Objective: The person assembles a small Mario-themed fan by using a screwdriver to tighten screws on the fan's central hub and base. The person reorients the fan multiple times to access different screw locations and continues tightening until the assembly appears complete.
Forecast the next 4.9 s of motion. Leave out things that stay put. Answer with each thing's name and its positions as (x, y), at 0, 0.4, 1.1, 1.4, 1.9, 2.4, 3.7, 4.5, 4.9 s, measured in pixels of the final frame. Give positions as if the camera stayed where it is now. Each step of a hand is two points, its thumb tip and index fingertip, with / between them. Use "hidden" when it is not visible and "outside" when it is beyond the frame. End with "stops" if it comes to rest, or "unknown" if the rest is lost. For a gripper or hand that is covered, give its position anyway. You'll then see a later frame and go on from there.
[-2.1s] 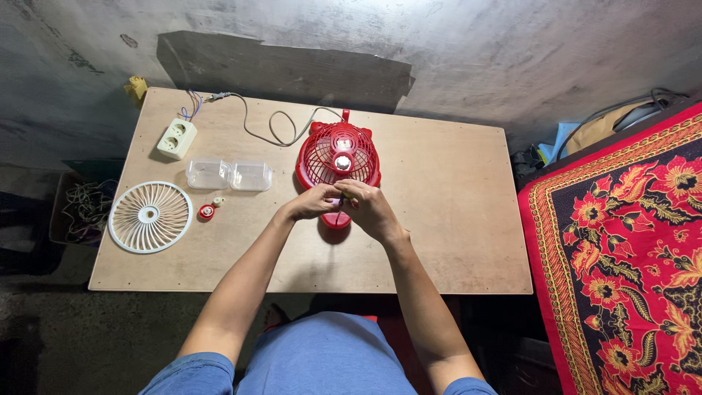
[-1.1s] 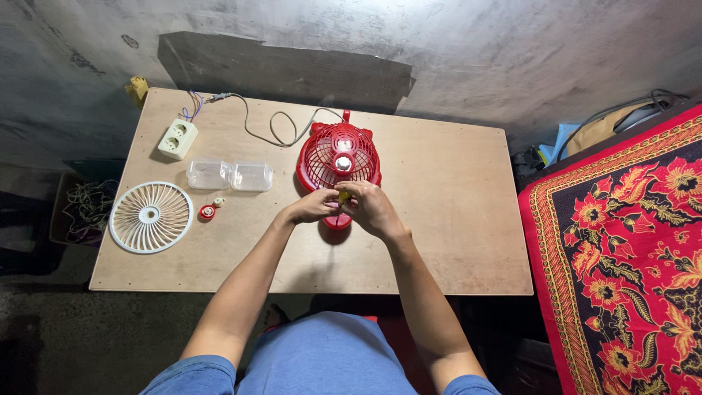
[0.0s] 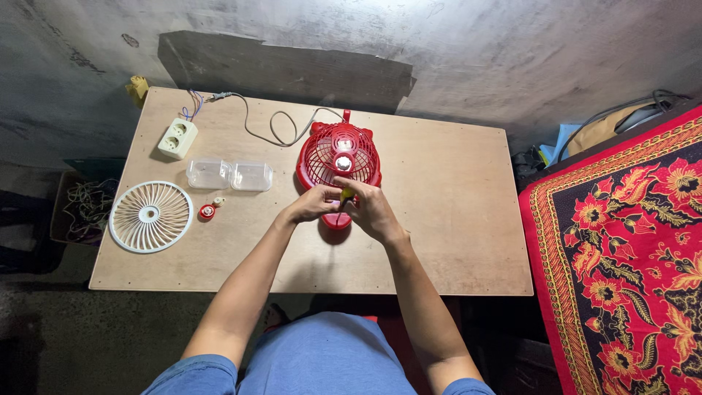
yellow and black handled screwdriver: (346, 196) (345, 189) (361, 180) (373, 170) (374, 170) (368, 169) (364, 177) stops
left hand: (342, 208)/(351, 200) (351, 203)/(338, 193) (336, 215)/(336, 186) (336, 203)/(346, 182) (355, 199)/(358, 192) (353, 197)/(355, 191) (358, 199)/(361, 183) (354, 190)/(353, 180) (364, 200)/(361, 173)
right hand: (344, 204)/(336, 177) (335, 198)/(352, 181) (356, 186)/(363, 165) (369, 172)/(377, 153) (370, 173)/(377, 153) (360, 166)/(367, 154) (358, 178)/(372, 181) (357, 182)/(363, 158) (356, 180)/(358, 172)

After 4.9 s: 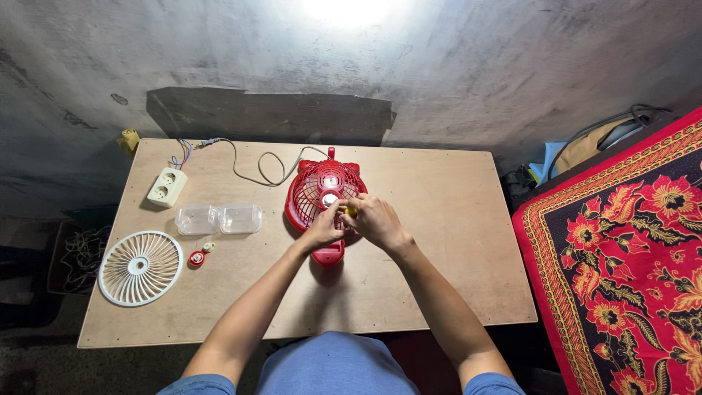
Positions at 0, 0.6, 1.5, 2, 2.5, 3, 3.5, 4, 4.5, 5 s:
left hand: (355, 233)/(351, 206) (346, 225)/(352, 210) (347, 227)/(355, 221) (349, 225)/(345, 208) (344, 228)/(354, 221) (352, 227)/(348, 215) (345, 233)/(357, 200) (348, 227)/(349, 217) (349, 234)/(358, 207) (346, 225)/(353, 217)
right hand: (344, 216)/(346, 207) (346, 217)/(344, 190) (357, 218)/(338, 212) (343, 207)/(357, 209) (356, 213)/(340, 213) (342, 205)/(362, 209) (351, 222)/(340, 215) (341, 214)/(346, 194) (347, 220)/(344, 209) (354, 224)/(342, 210)

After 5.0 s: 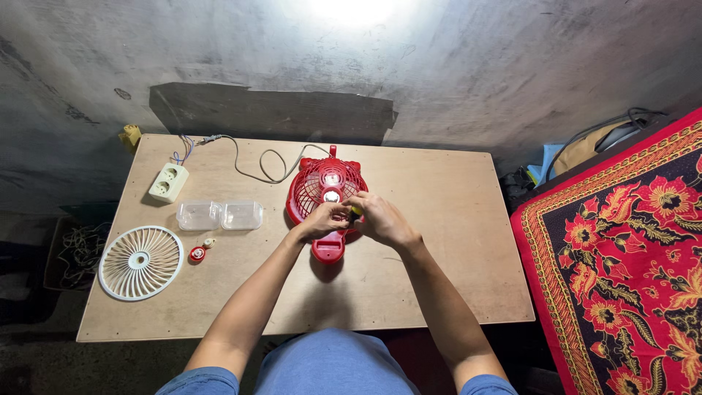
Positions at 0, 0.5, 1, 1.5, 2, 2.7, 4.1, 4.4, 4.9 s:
left hand: (349, 223)/(356, 216) (357, 228)/(351, 206) (348, 224)/(355, 216) (353, 222)/(348, 206) (349, 226)/(356, 218) (355, 224)/(350, 206) (345, 228)/(355, 217) (347, 226)/(352, 220) (353, 229)/(355, 201)
right hand: (357, 221)/(345, 208) (347, 208)/(357, 207) (359, 212)/(340, 207) (345, 206)/(361, 206) (353, 213)/(339, 204) (347, 208)/(358, 202) (351, 215)/(341, 202) (344, 216)/(348, 196) (349, 206)/(359, 202)

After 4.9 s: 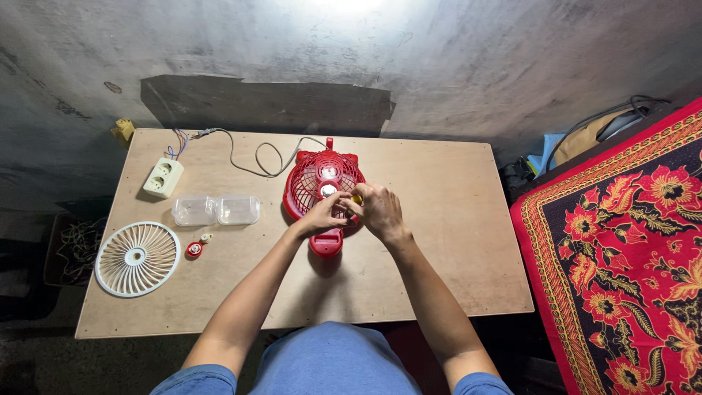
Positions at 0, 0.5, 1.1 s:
left hand: (351, 223)/(352, 195) (346, 218)/(356, 211) (351, 221)/(347, 202)
right hand: (346, 200)/(356, 196) (355, 211)/(336, 188) (339, 204)/(349, 195)

